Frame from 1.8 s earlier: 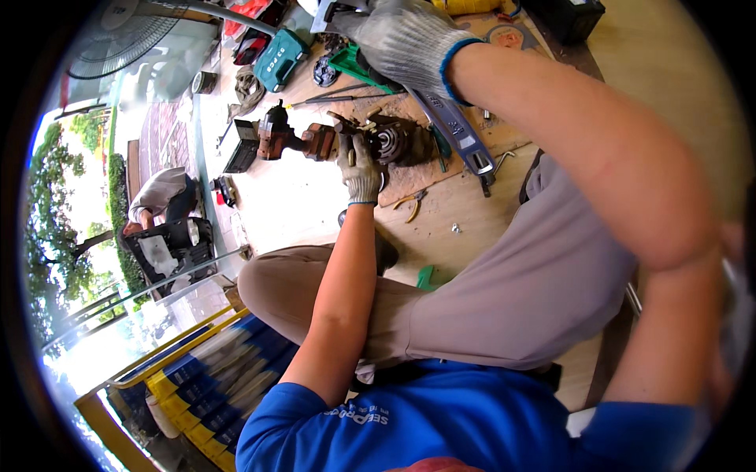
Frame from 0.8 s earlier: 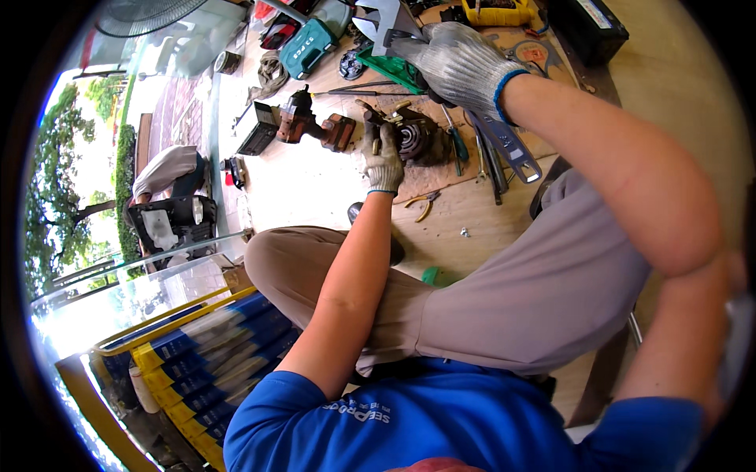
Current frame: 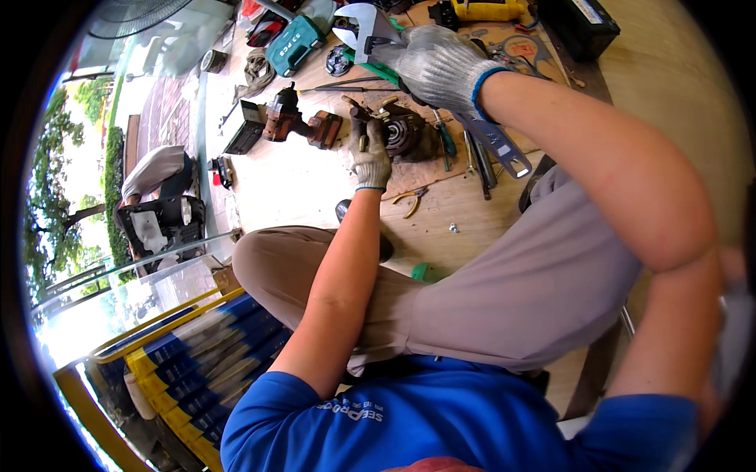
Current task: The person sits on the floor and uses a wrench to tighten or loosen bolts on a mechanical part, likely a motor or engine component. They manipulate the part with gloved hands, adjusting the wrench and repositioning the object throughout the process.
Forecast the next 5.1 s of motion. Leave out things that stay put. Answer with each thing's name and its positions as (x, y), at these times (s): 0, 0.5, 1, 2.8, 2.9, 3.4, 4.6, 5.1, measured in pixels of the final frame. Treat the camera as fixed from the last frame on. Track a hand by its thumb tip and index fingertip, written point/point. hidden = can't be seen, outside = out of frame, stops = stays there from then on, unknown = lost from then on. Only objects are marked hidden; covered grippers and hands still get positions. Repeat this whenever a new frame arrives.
large silver adjustable wrench: (439, 90) (438, 91) (437, 94) (423, 110) (423, 110) (424, 111) (421, 163) (404, 172)
left hand: (371, 121)/(359, 113) (372, 123)/(360, 115) (374, 124)/(360, 113) (395, 123)/(366, 105) (396, 123)/(368, 105) (399, 124)/(369, 108) (411, 126)/(384, 109) (400, 125)/(375, 105)
right hand: (386, 70)/(388, 66) (396, 67)/(375, 63) (401, 71)/(379, 67) (383, 112)/(417, 118) (384, 111)/(418, 118) (386, 113)/(419, 118) (395, 156)/(407, 177) (381, 146)/(385, 165)

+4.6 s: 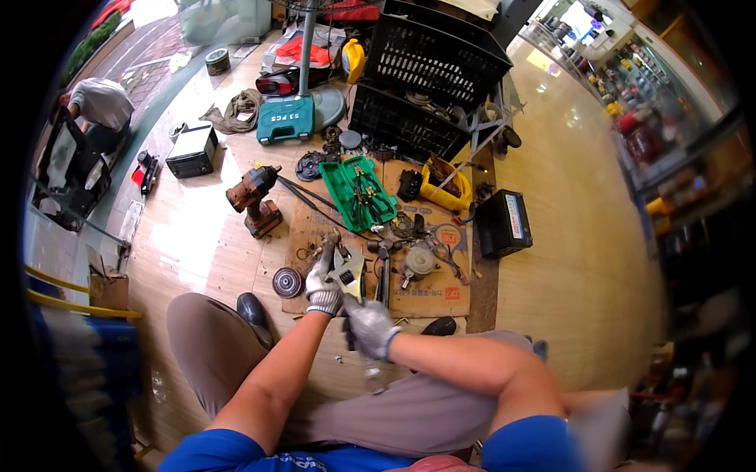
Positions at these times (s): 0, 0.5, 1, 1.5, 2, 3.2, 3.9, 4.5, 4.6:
large silver adjustable wrench: (358, 307) (339, 307) (338, 288) (388, 293) (373, 295) (385, 283) (395, 282) (390, 275) (391, 275)
dark metal compressor with puller attached: (339, 262) (330, 259) (328, 268) (325, 276) (303, 272) (335, 268) stops
left hand: (340, 263)/(327, 239) (334, 259)/(324, 233) (330, 259)/(319, 234) (316, 274)/(311, 256) (310, 270)/(306, 258) (334, 265)/(325, 234) stops
right hand: (341, 293)/(341, 312) (331, 279)/(325, 294) (318, 266)/(310, 275) (361, 283)/(366, 280) (345, 284)/(356, 288) (363, 276)/(372, 278) (368, 269)/(386, 285) (361, 261)/(383, 280) (361, 262)/(381, 281)

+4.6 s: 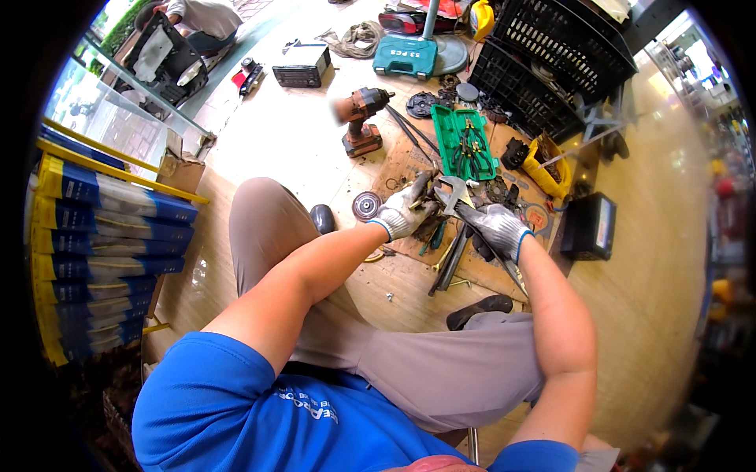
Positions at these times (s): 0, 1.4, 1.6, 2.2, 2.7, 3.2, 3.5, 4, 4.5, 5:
large silver adjustable wrench: (483, 231) (479, 233) (476, 233) (410, 246) (404, 246) (422, 236) (536, 217) (528, 217) (521, 224) (509, 219)
left hand: (432, 205)/(429, 172) (433, 206)/(429, 174) (430, 203)/(424, 175) (439, 198)/(431, 178) (421, 199)/(417, 173) (423, 203)/(419, 176) (430, 198)/(421, 170) (418, 185)/(417, 168) (421, 187)/(417, 170) (425, 188)/(421, 170)
right hand: (460, 207)/(471, 234) (485, 255)/(486, 264) (480, 256)/(483, 266) (400, 250)/(392, 264) (419, 223)/(406, 231) (416, 217)/(410, 218) (522, 190)/(517, 188) (534, 175)/(530, 166) (527, 176)/(520, 174) (510, 180)/(505, 173)

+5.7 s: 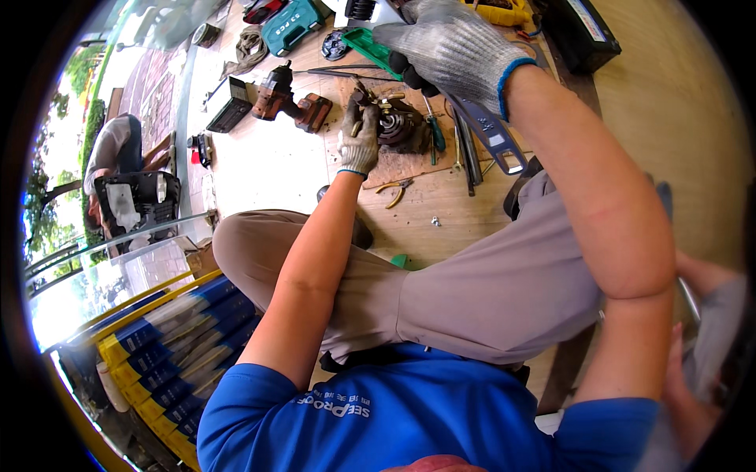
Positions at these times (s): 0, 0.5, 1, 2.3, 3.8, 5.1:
large silver adjustable wrench: (437, 73) (432, 80) (420, 85) (443, 100) (445, 135) (432, 144)
dark metal compressor with puller attached: (397, 124) (396, 125) (391, 127) (390, 118) (400, 130) (391, 139)
left hand: (371, 107)/(361, 96) (371, 106)/(362, 96) (371, 108)/(363, 97) (388, 112)/(370, 93) (398, 123)/(379, 102) (390, 132)/(373, 93)
right hand: (387, 42)/(386, 41) (391, 48)/(387, 45) (368, 54)/(389, 64) (410, 101)/(436, 113) (442, 150)/(459, 157) (426, 145)/(437, 163)

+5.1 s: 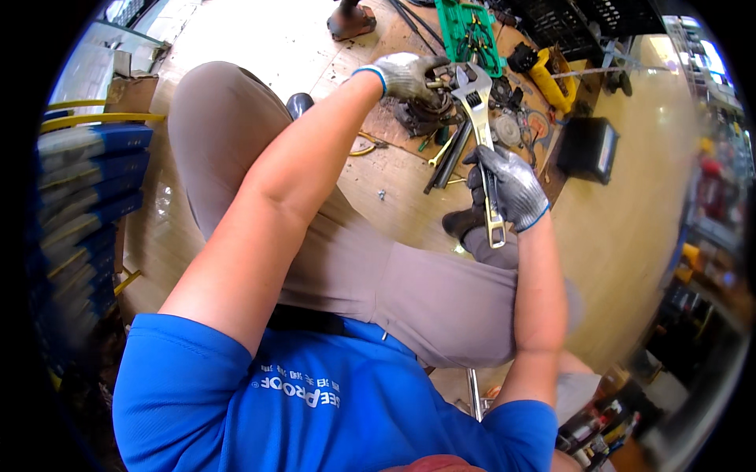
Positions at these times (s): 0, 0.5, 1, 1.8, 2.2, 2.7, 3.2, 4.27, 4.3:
dark metal compressor with puller attached: (425, 106) (429, 105) (432, 106) (440, 111) (427, 113) (429, 105) stops
left hand: (436, 102)/(445, 61) (432, 104)/(444, 61) (451, 106)/(446, 67) (457, 104)/(446, 70) (452, 97)/(445, 69) (436, 114)/(404, 99) (468, 127)/(459, 118) (479, 119)/(481, 111) (478, 120)/(479, 113)
right hand: (482, 145)/(471, 162) (479, 146)/(471, 161) (477, 152)/(467, 163) (474, 150)/(462, 162) (476, 148)/(467, 159) (485, 152)/(476, 161) (482, 157)/(475, 166) (473, 160)/(463, 173) (472, 159)/(462, 172)

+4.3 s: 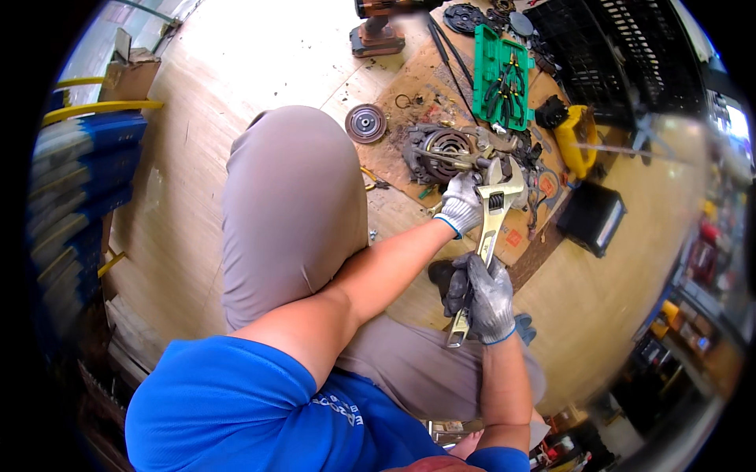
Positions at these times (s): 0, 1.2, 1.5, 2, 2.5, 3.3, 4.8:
large silver adjustable wrench: (486, 245) (545, 276) (564, 315) (534, 279) (520, 244) (515, 221) (501, 229)
left hand: (488, 183)/(491, 173) (464, 162)/(458, 131) (459, 154)/(452, 137) (447, 140)/(444, 128) (461, 150)/(437, 100) (441, 138)/(450, 144) (466, 153)/(441, 110)
right hand: (469, 254)/(456, 262) (533, 271)/(520, 258) (573, 293)/(562, 285) (552, 237)/(529, 246) (508, 208)/(502, 218) (502, 181)/(498, 208) (490, 190)/(483, 215)

